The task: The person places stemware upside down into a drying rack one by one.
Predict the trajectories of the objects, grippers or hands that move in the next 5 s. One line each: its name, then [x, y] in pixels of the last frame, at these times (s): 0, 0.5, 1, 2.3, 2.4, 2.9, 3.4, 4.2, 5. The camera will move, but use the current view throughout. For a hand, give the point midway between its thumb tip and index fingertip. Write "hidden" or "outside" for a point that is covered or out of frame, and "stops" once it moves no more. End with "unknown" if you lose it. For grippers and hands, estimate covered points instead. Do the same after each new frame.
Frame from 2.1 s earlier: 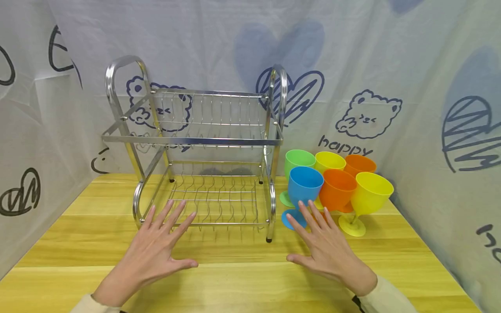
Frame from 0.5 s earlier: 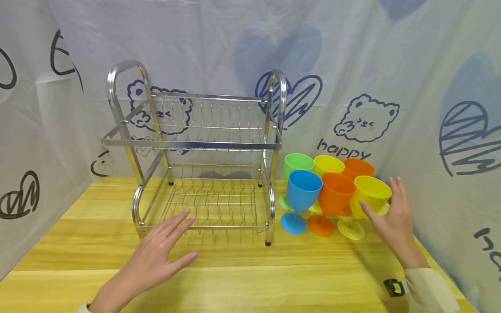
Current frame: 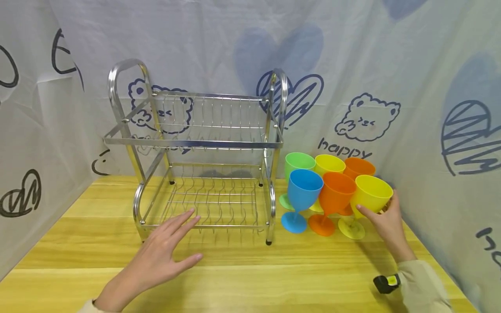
yellow plastic goblet: [368, 200] [372, 200] [373, 197] [300, 215] [294, 217] [272, 230] [264, 240] [259, 209] [273, 206]
left hand: [203, 230] [201, 227] [201, 220] [219, 219] [223, 220] [244, 228] [249, 231] [228, 207] [238, 207]
right hand: [366, 192] [369, 195] [371, 191] [293, 206] [287, 208] [263, 225] [255, 234] [278, 226] [273, 203]

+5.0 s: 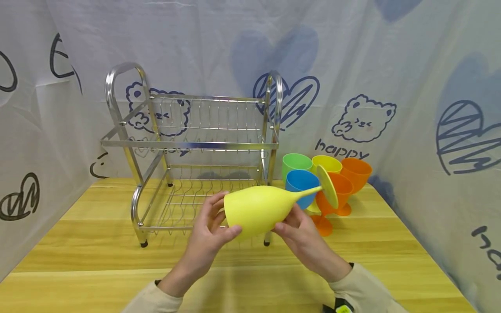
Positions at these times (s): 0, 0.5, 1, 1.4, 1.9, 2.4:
yellow plastic goblet: [268, 207] [271, 201] [290, 173] [282, 129] [247, 102] [217, 75]
left hand: [235, 208] [235, 204] [175, 171] [102, 123] [126, 121] [127, 122]
right hand: [269, 204] [271, 197] [286, 172] [279, 131] [249, 105] [222, 82]

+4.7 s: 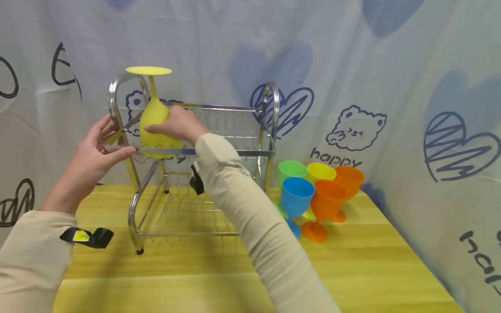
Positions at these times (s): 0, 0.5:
right hand: [159, 130] [160, 117]

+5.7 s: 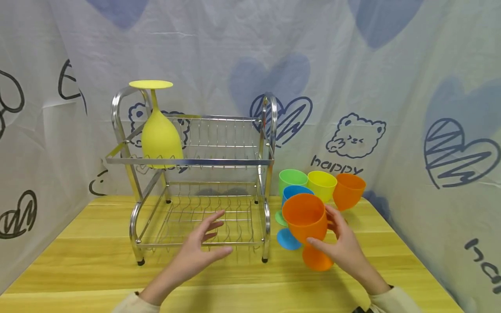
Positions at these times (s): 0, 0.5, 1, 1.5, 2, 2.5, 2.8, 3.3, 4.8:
orange plastic goblet: [308, 227] [283, 240] [270, 249] [268, 250] [265, 222] [264, 219] [266, 221] [268, 218] [290, 149]
left hand: [229, 224] [243, 232] [254, 241] [252, 243] [235, 222] [232, 218] [234, 219] [235, 216] [116, 139]
right hand: [308, 217] [277, 231] [261, 244] [260, 246] [280, 234] [279, 219] [274, 213] [272, 211] [290, 145]

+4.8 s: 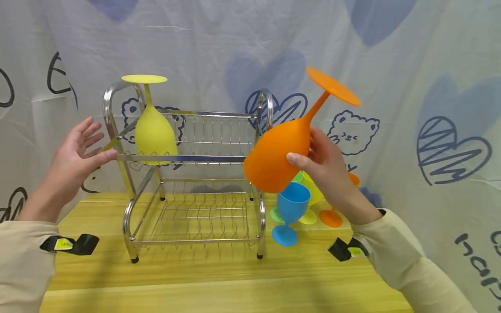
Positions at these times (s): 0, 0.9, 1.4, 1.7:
orange plastic goblet: [287, 146] [252, 112] [223, 108] [210, 102]
left hand: [108, 135] [119, 140] stops
right hand: [286, 142] [250, 111] [223, 105] [211, 101]

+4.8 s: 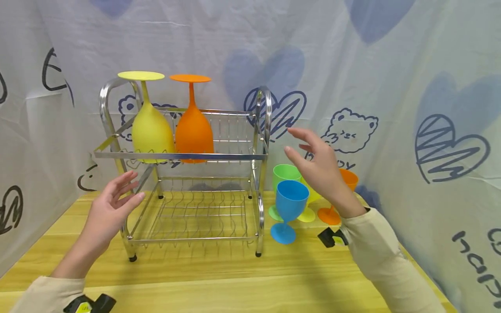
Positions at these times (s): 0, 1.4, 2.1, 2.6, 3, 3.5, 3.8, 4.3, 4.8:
blue plastic goblet: [290, 207] [290, 206] [292, 209] [284, 216] [271, 226] [258, 242] [254, 245] [255, 242] [247, 212]
left hand: [142, 180] [182, 211] [203, 215] [221, 221] [228, 226] [235, 230] [239, 234] [237, 232] [218, 212]
right hand: [283, 141] [294, 197] [292, 200] [283, 207] [269, 218] [253, 236] [247, 241] [247, 238] [263, 225]

